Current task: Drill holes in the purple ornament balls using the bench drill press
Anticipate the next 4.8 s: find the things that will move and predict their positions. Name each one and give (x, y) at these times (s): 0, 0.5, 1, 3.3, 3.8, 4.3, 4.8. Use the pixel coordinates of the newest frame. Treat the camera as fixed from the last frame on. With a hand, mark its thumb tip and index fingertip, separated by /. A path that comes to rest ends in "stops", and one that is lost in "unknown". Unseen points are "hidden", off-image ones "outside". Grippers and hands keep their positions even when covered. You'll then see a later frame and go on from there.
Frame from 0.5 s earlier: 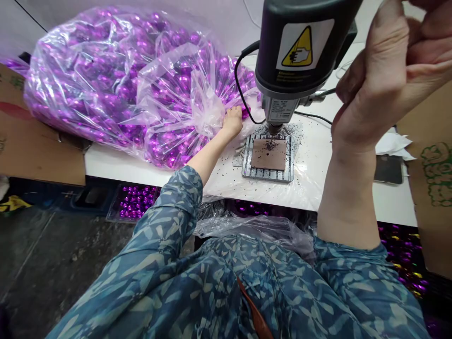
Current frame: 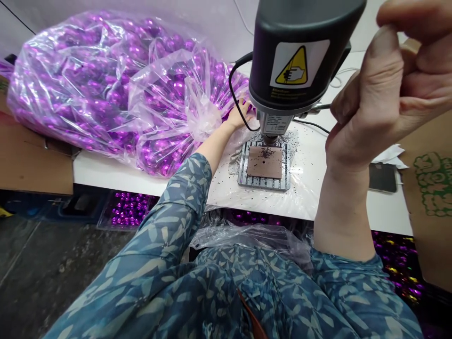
shiny purple ornament ball: (240, 118) (243, 115) (229, 150) hidden hidden hidden hidden
shiny purple ornament ball: hidden hidden hidden hidden hidden (230, 115) (245, 149)
right hand: (391, 27)/(357, 22) (399, 36)/(361, 28) (383, 35)/(359, 28) unknown

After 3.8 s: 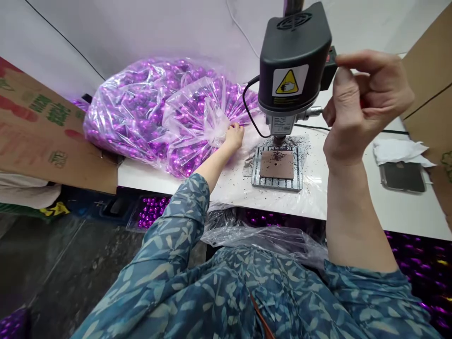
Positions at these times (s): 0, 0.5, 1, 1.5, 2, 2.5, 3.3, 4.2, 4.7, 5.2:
shiny purple ornament ball: hidden (244, 126) (257, 153) (273, 157) (270, 157) (274, 158) (277, 161) (277, 160) (268, 227) hidden
left hand: (238, 137)/(244, 131) (246, 129)/(248, 121) (255, 150)/(255, 147) (277, 163)/(270, 151) (275, 163)/(266, 152) (277, 166)/(270, 152) (282, 167)/(275, 154) (282, 166)/(275, 154) (271, 239)/(274, 226) (249, 129)/(251, 127)
right hand: (343, 62)/(336, 64) (340, 71)/(331, 69) (340, 71)/(331, 67) (344, 76)/(327, 69) (344, 76)/(330, 68) (341, 76)/(335, 61) (339, 81)/(327, 75) (336, 104)/(329, 96) unknown

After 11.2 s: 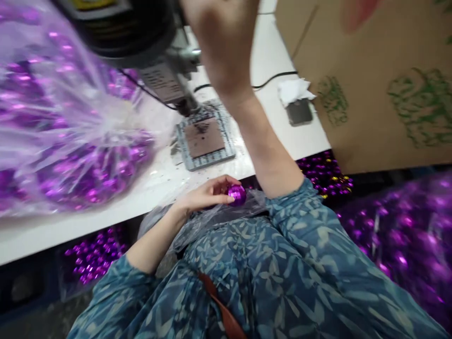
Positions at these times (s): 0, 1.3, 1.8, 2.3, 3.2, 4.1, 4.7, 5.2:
shiny purple ornament ball: hidden hidden hidden hidden (148, 113) (199, 129) (205, 129) (207, 130)
drill press feed lever: hidden hidden (195, 38) (192, 33) (193, 37) (197, 41) (194, 41) (192, 50)
left hand: (237, 196)/(239, 182) (275, 193)/(278, 184) (158, 140)/(158, 134) (148, 105)/(145, 90) (157, 119)/(138, 100) (206, 136)/(195, 120) (214, 137)/(200, 123) (214, 137)/(202, 124)

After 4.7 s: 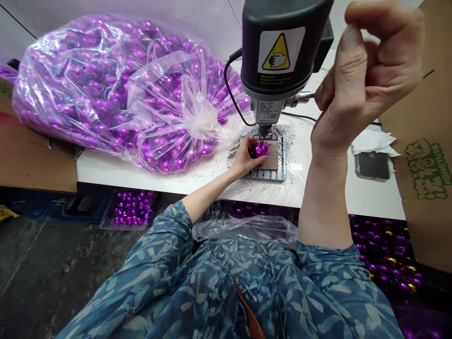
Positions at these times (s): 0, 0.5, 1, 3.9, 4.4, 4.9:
shiny purple ornament ball: hidden hidden hidden (244, 143) (257, 146) (262, 149)
drill press feed lever: (310, 95) (307, 101) (306, 107) (310, 93) (309, 98) (308, 102)
left hand: (267, 157)/(260, 142) (268, 158)/(261, 143) (268, 158)/(262, 144) (247, 141)/(245, 142) (262, 150)/(258, 140) (265, 158)/(261, 141)
right hand: (354, 18)/(334, 21) (345, 56)/(325, 48) (332, 96)/(325, 89) outside unknown

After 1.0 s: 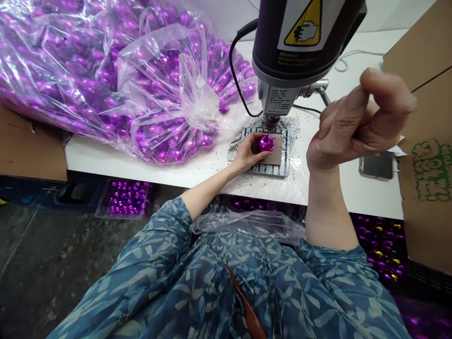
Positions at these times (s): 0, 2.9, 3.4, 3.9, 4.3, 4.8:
shiny purple ornament ball: hidden (247, 136) (261, 139) (266, 143) stops
drill press feed lever: (325, 97) (333, 80) (331, 86) (329, 91) (327, 95) (323, 98)
left hand: (271, 153)/(266, 137) (251, 133)/(248, 134) (266, 144)/(262, 132) (268, 152)/(265, 134) stops

